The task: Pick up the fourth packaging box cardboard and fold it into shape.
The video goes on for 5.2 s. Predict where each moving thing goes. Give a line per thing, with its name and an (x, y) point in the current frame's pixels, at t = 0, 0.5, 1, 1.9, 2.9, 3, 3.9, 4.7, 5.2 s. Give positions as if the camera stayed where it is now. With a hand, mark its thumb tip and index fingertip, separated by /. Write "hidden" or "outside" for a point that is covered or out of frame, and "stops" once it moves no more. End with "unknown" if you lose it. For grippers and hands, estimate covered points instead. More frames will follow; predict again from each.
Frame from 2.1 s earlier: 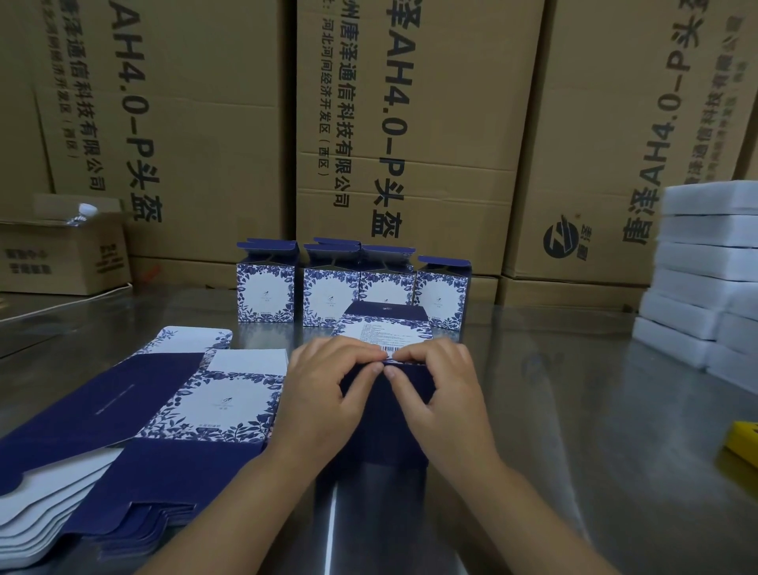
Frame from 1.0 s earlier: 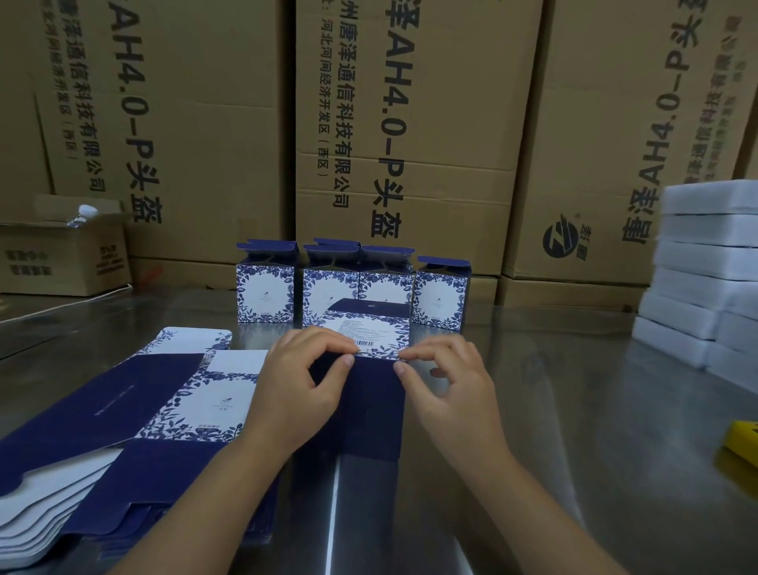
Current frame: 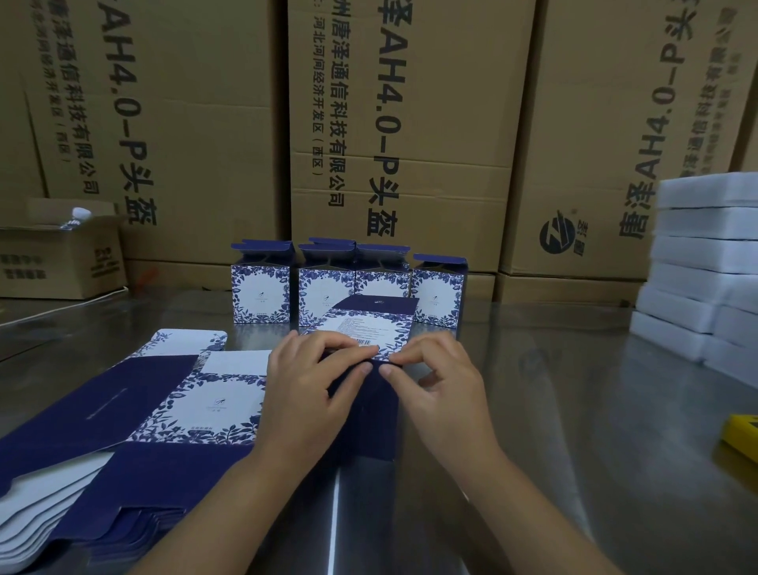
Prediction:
navy and white floral packaging box: (358, 383) (356, 383) (357, 383) (361, 382) (378, 376) (379, 376) (378, 378) (355, 344) (362, 372)
left hand: (367, 359)/(374, 348) (366, 354)/(374, 346) (366, 354)/(376, 346) (351, 362)/(362, 335) (369, 391)/(343, 330) (370, 387)/(343, 331) (366, 384)/(339, 325) (318, 330)/(283, 302) (338, 346)/(309, 294)
right hand: (383, 365)/(389, 364) (380, 364)/(381, 355) (375, 359)/(377, 359) (393, 359)/(384, 351) (375, 391)/(414, 332) (376, 389)/(415, 338) (380, 371)/(412, 333) (434, 355)/(419, 329) (422, 350)/(413, 332)

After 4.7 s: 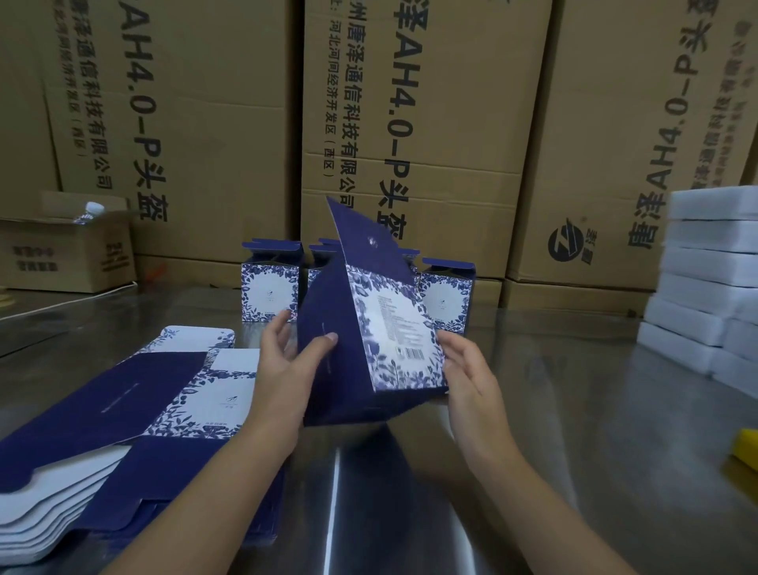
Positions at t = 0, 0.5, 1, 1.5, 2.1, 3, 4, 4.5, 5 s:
navy and white floral packaging box: (367, 346) (374, 375) (385, 374) (385, 377) (383, 376) (404, 379) stops
left hand: (332, 331)/(296, 303) (352, 348)/(325, 295) (347, 356)/(348, 318) (348, 347)/(356, 338) (347, 342)/(352, 346) (386, 356)/(383, 356) (372, 357)/(370, 358) (369, 356)/(372, 356) (361, 349)/(362, 345)
right hand: (446, 360)/(432, 333) (434, 355)/(425, 336) (426, 361)/(418, 346) (434, 353)/(431, 335) (433, 358)/(429, 348) (405, 360)/(391, 355) (436, 361)/(413, 351) (438, 363)/(419, 353) (454, 370)/(440, 338)

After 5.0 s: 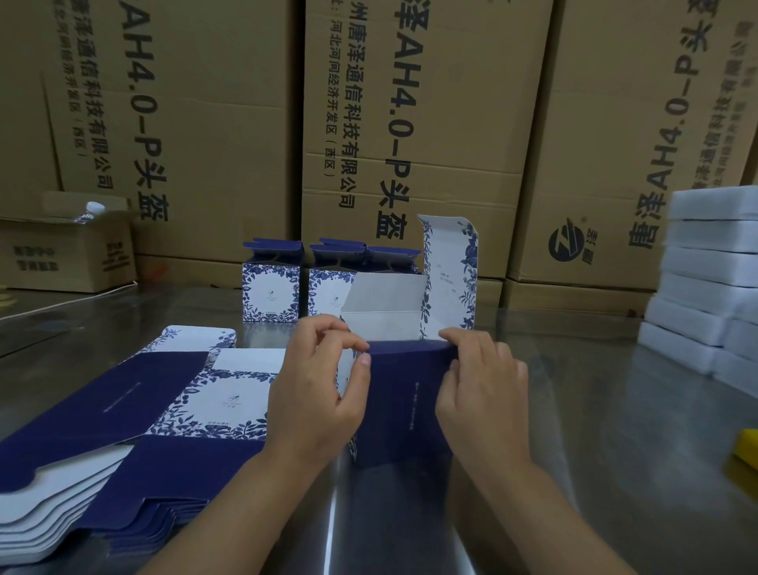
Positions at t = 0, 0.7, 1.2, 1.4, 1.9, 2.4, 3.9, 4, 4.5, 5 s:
navy and white floral packaging box: (400, 379) (396, 407) (415, 412) (422, 411) (356, 390) (340, 382) (371, 384) (376, 389) (369, 395) (369, 394)
left hand: (363, 349)/(364, 345) (308, 336)/(336, 316) (338, 357)/(365, 350) (348, 361)/(367, 356) (374, 387)/(364, 390) (362, 388)/(370, 356) (377, 364)/(382, 329) (378, 363)/(382, 318) (356, 359)/(373, 360) (352, 353)/(365, 363)
right hand: (456, 369)/(442, 337) (489, 365)/(463, 360) (483, 351)/(458, 340) (485, 337)/(465, 323) (409, 366)/(402, 352) (400, 378)/(392, 364) (406, 357)/(417, 354) (415, 350)/(426, 351) (404, 367)/(400, 368) (398, 365)/(397, 374)

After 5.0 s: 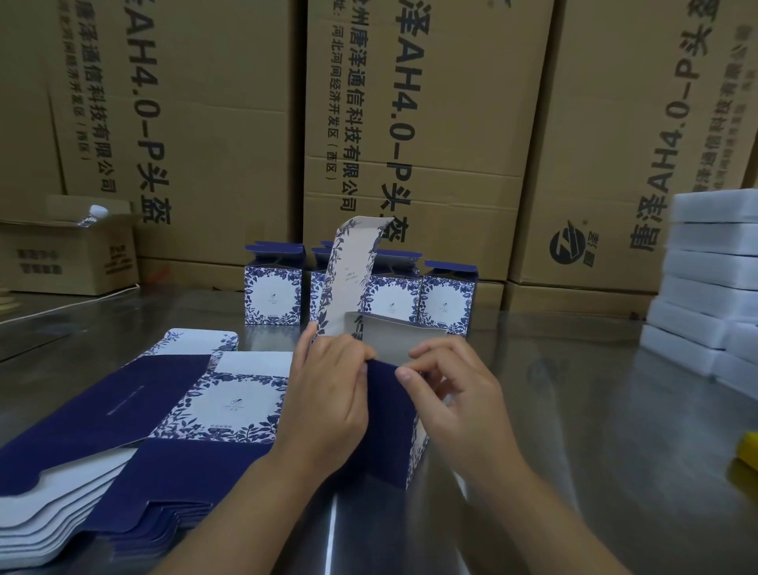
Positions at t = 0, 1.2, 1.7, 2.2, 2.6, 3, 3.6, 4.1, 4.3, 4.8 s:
navy and white floral packaging box: (372, 397) (384, 403) (409, 427) (411, 428) (411, 422) (409, 410) (389, 395) stops
left hand: (355, 357)/(368, 366) (328, 333)/(345, 346) (356, 351)/(350, 315) (336, 334)/(365, 331) (345, 346)/(365, 324) (341, 344)/(358, 343) (384, 361)/(383, 342) (385, 363)/(386, 352) (390, 361)/(394, 350) (393, 358)/(395, 353)
right hand: (400, 368)/(400, 378) (485, 330)/(469, 327) (451, 350)/(448, 330) (463, 348)/(438, 338) (454, 344)/(438, 331) (452, 335)/(434, 336) (418, 361)/(413, 340) (401, 364)/(408, 343) (397, 368)/(395, 352) (400, 364)/(403, 342)

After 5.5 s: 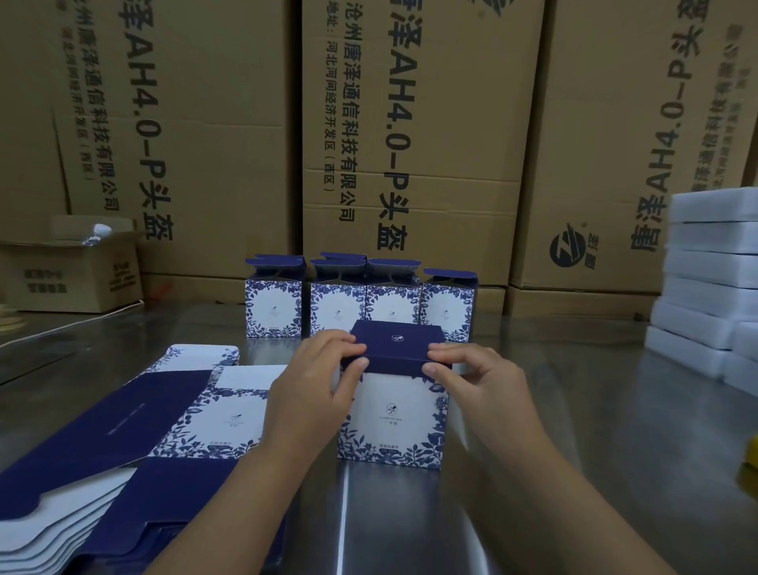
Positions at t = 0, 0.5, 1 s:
navy and white floral packaging box: (393, 394) (465, 348) (452, 321)
left hand: (359, 354)/(364, 347) (433, 338)/(455, 298) (439, 325)/(443, 284)
right hand: (423, 365)/(423, 354) (491, 322)/(491, 315) (475, 296)/(476, 294)

